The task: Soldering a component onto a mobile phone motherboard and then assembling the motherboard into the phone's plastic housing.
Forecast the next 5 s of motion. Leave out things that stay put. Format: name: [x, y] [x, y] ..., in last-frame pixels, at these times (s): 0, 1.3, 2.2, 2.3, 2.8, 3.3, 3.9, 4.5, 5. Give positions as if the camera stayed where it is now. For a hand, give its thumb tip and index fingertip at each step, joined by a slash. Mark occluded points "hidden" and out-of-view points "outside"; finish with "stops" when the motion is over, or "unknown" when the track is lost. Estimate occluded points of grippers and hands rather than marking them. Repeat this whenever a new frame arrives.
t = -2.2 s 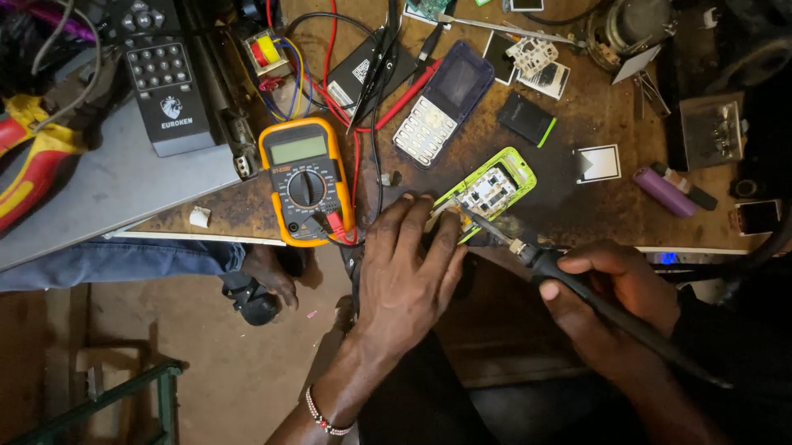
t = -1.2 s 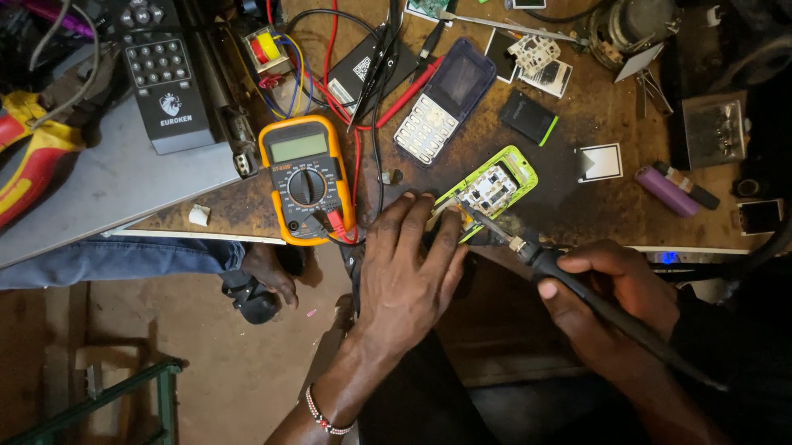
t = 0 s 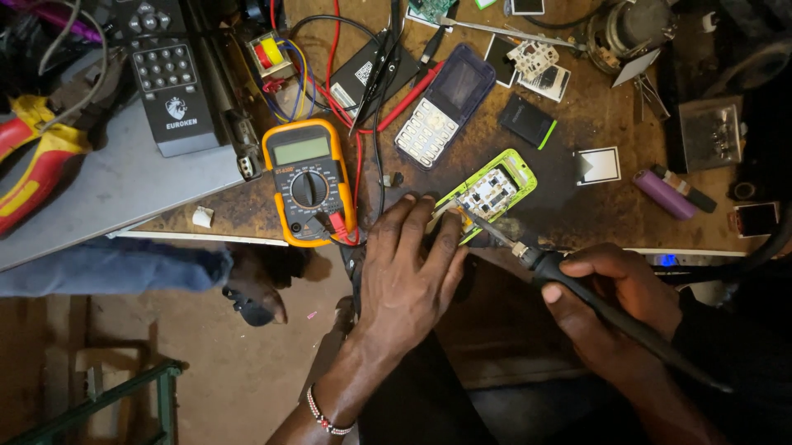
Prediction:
black soldering iron: [594, 300] [608, 308] [618, 314] [618, 314] [616, 314] [612, 311] [611, 311] stops
right hand: [554, 288]/[573, 270] [561, 293]/[581, 274] [570, 294]/[590, 280] [570, 294]/[590, 280] [566, 291]/[585, 277] [565, 294]/[578, 280] [566, 296]/[579, 280] [564, 291]/[578, 276] [561, 290]/[578, 274]

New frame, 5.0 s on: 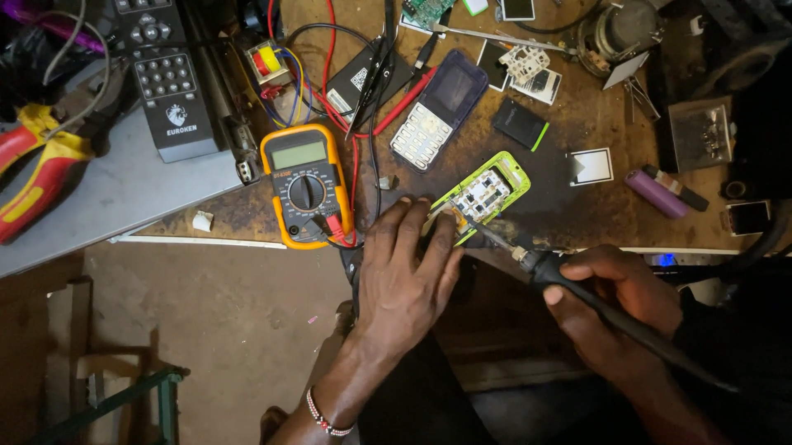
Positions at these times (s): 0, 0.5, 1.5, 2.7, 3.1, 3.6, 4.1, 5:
black soldering iron: [599, 305] [593, 302] [588, 297] [582, 294] [581, 294] [582, 294] [583, 295] [591, 300]

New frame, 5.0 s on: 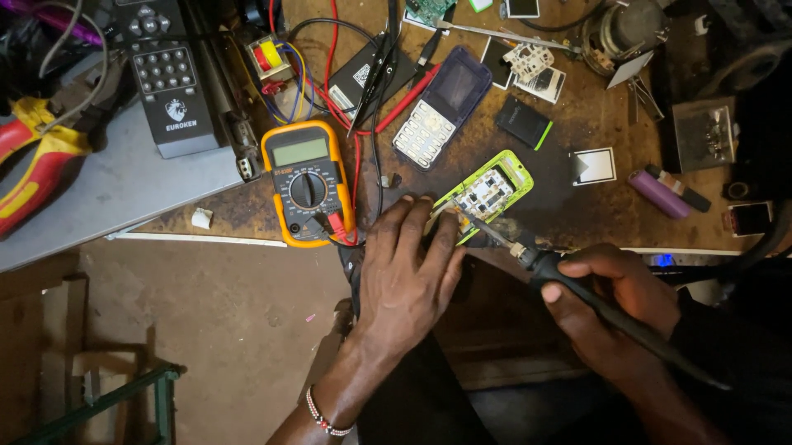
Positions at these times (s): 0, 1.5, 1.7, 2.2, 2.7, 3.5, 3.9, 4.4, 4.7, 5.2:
black soldering iron: [594, 300] [609, 311] [614, 310] [611, 310] [608, 309] [606, 308] [603, 307] [610, 310] [605, 307] [603, 308]
right hand: [552, 287]/[570, 271] [565, 296]/[580, 279] [569, 295]/[586, 279] [566, 294]/[582, 278] [566, 294]/[579, 276] [563, 294]/[577, 278] stops

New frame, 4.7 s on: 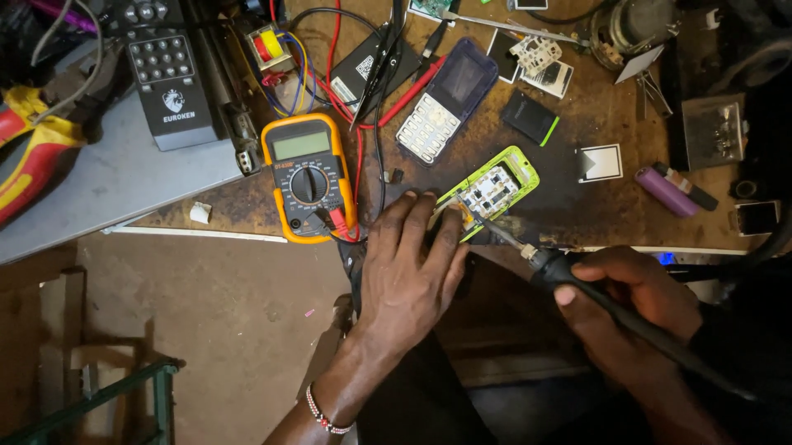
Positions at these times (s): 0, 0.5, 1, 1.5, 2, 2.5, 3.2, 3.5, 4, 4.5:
black soldering iron: [610, 307] [607, 308] [615, 310] [618, 311] [625, 313] [647, 305] [615, 305] [614, 307] [617, 310] [625, 310]
right hand: [567, 293]/[582, 273] [564, 295]/[580, 274] [568, 295]/[585, 274] [573, 295]/[588, 277] [580, 294]/[598, 276] [597, 283]/[613, 268] [568, 286]/[585, 273] [565, 286]/[583, 273] [570, 288]/[585, 273] [576, 287]/[593, 275]

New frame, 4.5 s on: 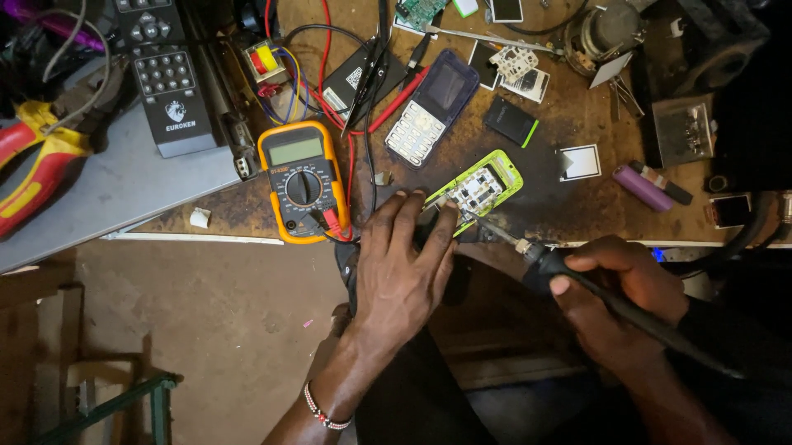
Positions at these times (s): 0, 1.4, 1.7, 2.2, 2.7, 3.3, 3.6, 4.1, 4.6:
black soldering iron: [606, 297] outside outside outside hidden hidden hidden hidden hidden
phone motherboard with attached screen: [473, 193] [477, 209] [492, 202] [475, 203] [502, 200] [510, 197] [525, 202] [513, 193] [483, 172]
lime green phone housing: [485, 184] [491, 205] [504, 196] [481, 198] [510, 196] [517, 196] [532, 201] [521, 190] [489, 170]
left hand: [451, 239]/[450, 203] [461, 254]/[454, 231] [470, 252]/[462, 215] [450, 255]/[448, 231] [483, 258]/[470, 224] [455, 240]/[464, 208] [474, 248]/[470, 213] [471, 236]/[461, 201] [447, 216]/[431, 181]
right hand: [560, 277]/[576, 266] outside outside outside outside outside outside outside [564, 159]/[567, 150]

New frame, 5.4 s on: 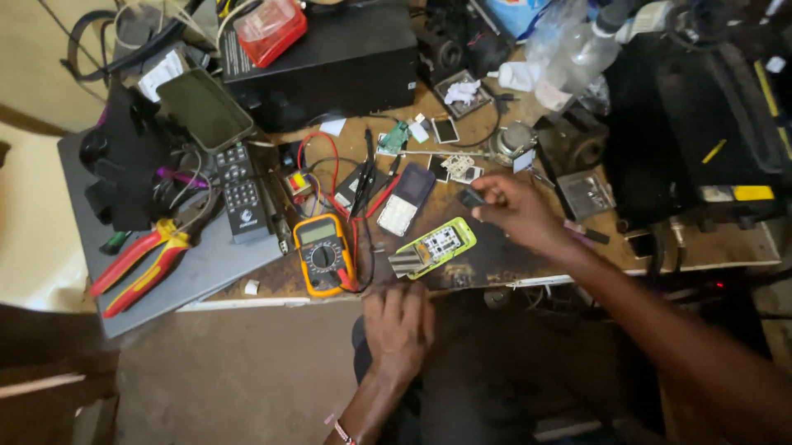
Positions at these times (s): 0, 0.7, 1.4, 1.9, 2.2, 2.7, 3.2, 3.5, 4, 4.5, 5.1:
phone motherboard with attached screen: [438, 244] [442, 229] [445, 242] [427, 247] [419, 253] [426, 265] [427, 264] [430, 268] [429, 263] [425, 266] [422, 265]
lime green phone housing: [444, 242] [440, 228] [434, 235] [428, 209] stops
black phone battery with green edge: [471, 198] [475, 245] hidden hidden hidden [488, 258] [468, 234] [449, 230] [441, 235] [431, 245] [427, 247]
left hand: [425, 297]/[420, 282] [431, 285]/[422, 257] [436, 270]/[442, 252] [433, 282]/[434, 264] [422, 278]/[428, 279] [421, 273]/[425, 269] [422, 274]/[426, 263] stops
right hand: [476, 212]/[474, 187] [454, 253]/[443, 216] [455, 255]/[455, 231] [447, 263]/[446, 258] [427, 279]/[420, 269] [480, 281]/[485, 255] [467, 241]/[462, 234] [455, 228]/[445, 224] [449, 234]/[428, 230] [433, 250]/[419, 230] [430, 256]/[419, 235]

